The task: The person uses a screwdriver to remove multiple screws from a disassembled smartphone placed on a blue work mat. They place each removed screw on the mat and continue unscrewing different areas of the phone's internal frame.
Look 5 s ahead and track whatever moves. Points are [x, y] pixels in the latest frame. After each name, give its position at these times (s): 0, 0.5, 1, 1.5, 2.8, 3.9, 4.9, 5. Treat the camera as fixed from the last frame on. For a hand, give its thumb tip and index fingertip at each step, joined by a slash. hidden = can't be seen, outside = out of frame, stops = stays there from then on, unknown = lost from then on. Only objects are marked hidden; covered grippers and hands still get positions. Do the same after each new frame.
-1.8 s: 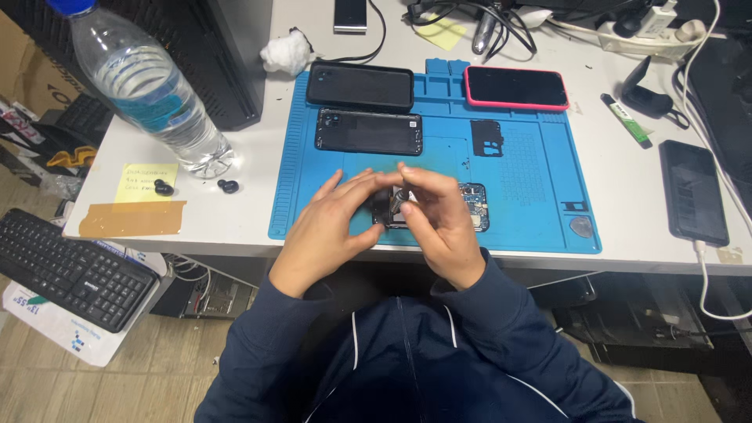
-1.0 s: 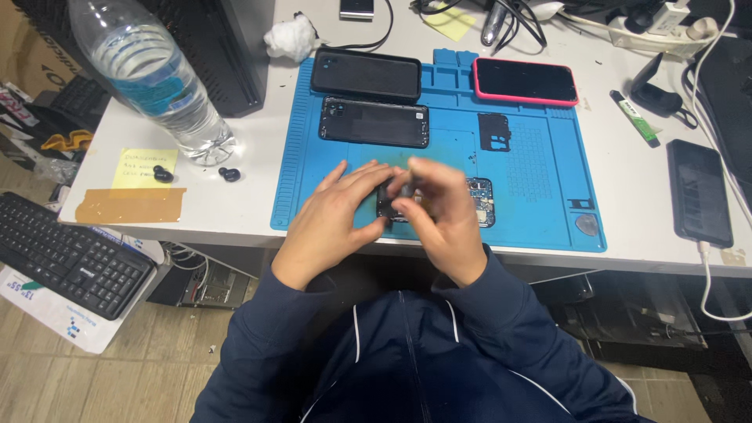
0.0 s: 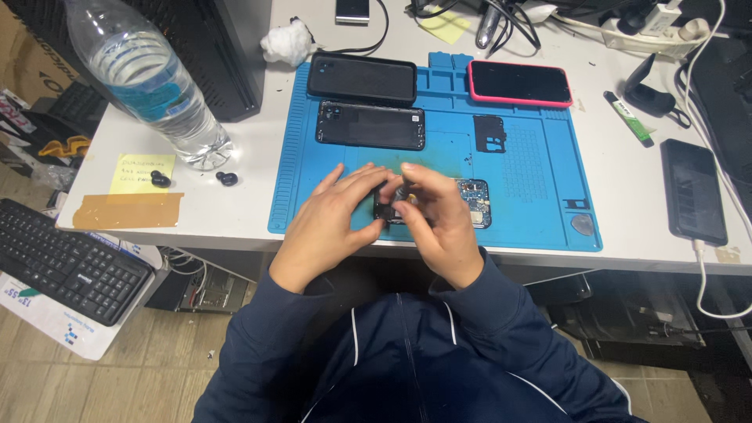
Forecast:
precision screwdriver: [402, 193] [407, 197] [568, 177] [594, 180] [568, 169] stops
left hand: [379, 227]/[392, 174] [381, 232]/[392, 178] [385, 230]/[392, 194] [393, 231]/[393, 162] [384, 226]/[391, 159] [449, 135]/[449, 132] [470, 132]/[465, 134] [473, 129]/[470, 130]
right hand: [395, 207]/[404, 167] [392, 208]/[411, 172] [537, 180]/[602, 152] [573, 181]/[648, 153] [556, 170]/[589, 155] [561, 173]/[584, 156] stops

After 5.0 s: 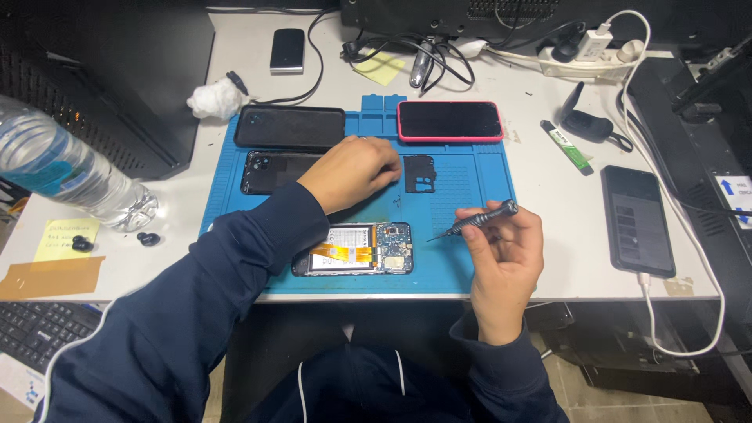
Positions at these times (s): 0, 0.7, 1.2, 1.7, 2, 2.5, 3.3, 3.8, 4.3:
precision screwdriver: [476, 220] [487, 220] [490, 221] [487, 223] [493, 223] [498, 222] [489, 219] [478, 219] [453, 214]
black plastic motherboard cover: [419, 174] [420, 173] [422, 172] [432, 179] [407, 229] [406, 246] [404, 245] [402, 245] [398, 247]
left hand: [396, 175]/[394, 176] [411, 183]/[406, 150] [409, 182]/[408, 156] [422, 183]/[420, 159] [394, 231]/[395, 221] [400, 265]/[397, 267] [399, 264]/[398, 265] [400, 269]/[398, 265] [386, 291]/[392, 270]
right hand: [467, 223]/[492, 203] [467, 224]/[488, 204] [466, 223]/[488, 204] [468, 224]/[489, 204] [470, 224]/[493, 205] [475, 224]/[497, 205] [475, 222]/[495, 205] [472, 222]/[493, 204] [454, 215]/[467, 194]

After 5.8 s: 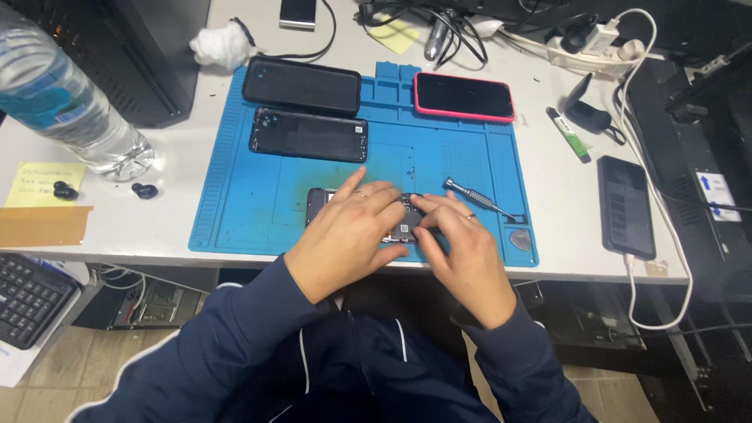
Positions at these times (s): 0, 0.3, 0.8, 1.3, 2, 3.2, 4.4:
precision screwdriver: [476, 197] [476, 197] [519, 151] [542, 160] [547, 163] [536, 165] [524, 165]
left hand: [404, 252]/[400, 218] [398, 245]/[398, 213] [401, 225]/[402, 196] [413, 140]/[411, 146] [411, 172]/[411, 169] [395, 191]/[398, 189] [398, 190]/[398, 187]
right hand: [413, 232]/[418, 232] [461, 212]/[455, 195] [487, 173]/[486, 159] [499, 175]/[514, 169] [496, 178]/[514, 169] stops

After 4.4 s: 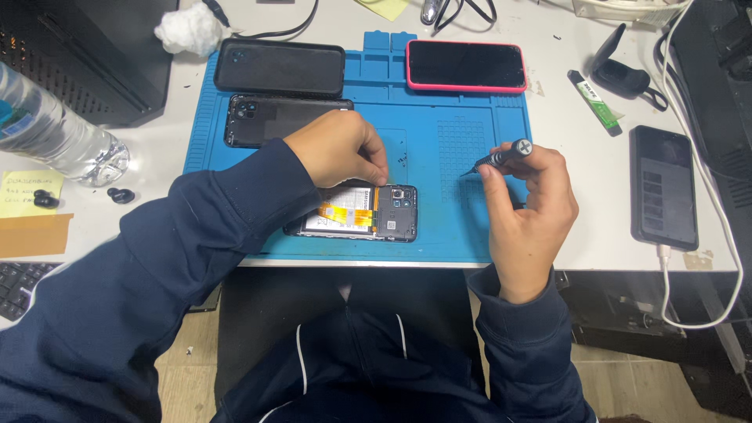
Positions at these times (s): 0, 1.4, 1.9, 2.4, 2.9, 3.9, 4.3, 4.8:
precision screwdriver: [499, 157] [501, 151] [408, 137] [401, 139] [381, 145] [378, 144] [391, 146] [387, 149]
left hand: [385, 178]/[385, 174] [363, 221]/[365, 180] [363, 235]/[366, 186] stops
right hand: [488, 164]/[509, 151] [489, 156]/[515, 141] [409, 148]/[435, 92] [403, 150]/[424, 95] [391, 155]/[393, 102] [394, 140]/[377, 105] [396, 138]/[400, 100] [400, 138]/[399, 107]

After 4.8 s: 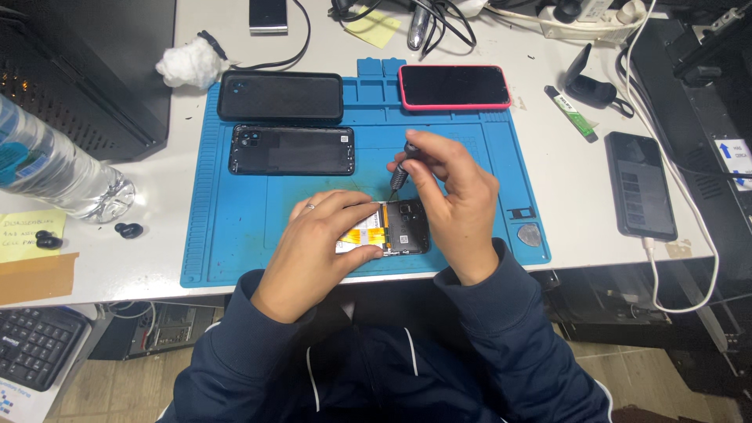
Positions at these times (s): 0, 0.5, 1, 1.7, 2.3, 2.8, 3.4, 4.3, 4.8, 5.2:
right hand: [412, 161]/[411, 133] [404, 165]/[396, 134] [414, 166]/[399, 129] [425, 167]/[408, 133] [400, 175]/[408, 126] [406, 170]/[412, 130] [387, 182]/[391, 140] [408, 181]/[414, 147] [400, 185]/[416, 148] [382, 192]/[392, 151]

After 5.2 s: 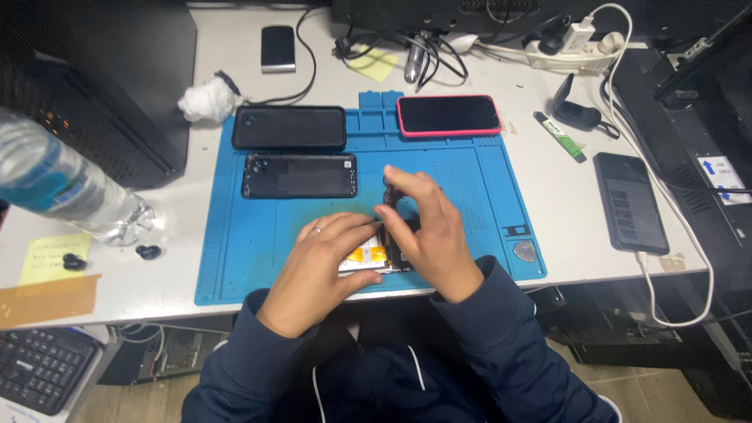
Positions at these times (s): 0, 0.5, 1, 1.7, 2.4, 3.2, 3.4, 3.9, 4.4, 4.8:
precision screwdriver: [389, 202] [467, 176] [463, 178] [480, 182] [483, 183] [484, 182] [484, 182] [484, 183] [484, 184] [440, 186]
left hand: [379, 282]/[379, 228] [379, 283]/[387, 212] [383, 279]/[387, 228] [382, 249]/[384, 220] [397, 179]/[398, 176] [392, 224]/[394, 221] [392, 225]/[393, 221] [394, 225]/[395, 221] [391, 225]/[390, 216] [374, 283]/[376, 230]
right hand: [381, 212]/[388, 174] [454, 185]/[507, 151] [452, 185]/[500, 152] [471, 190]/[518, 152] [478, 188]/[519, 153] [479, 188]/[519, 152] [480, 188]/[518, 153] [479, 189]/[518, 154] [477, 190]/[517, 154] [431, 198]/[467, 152]

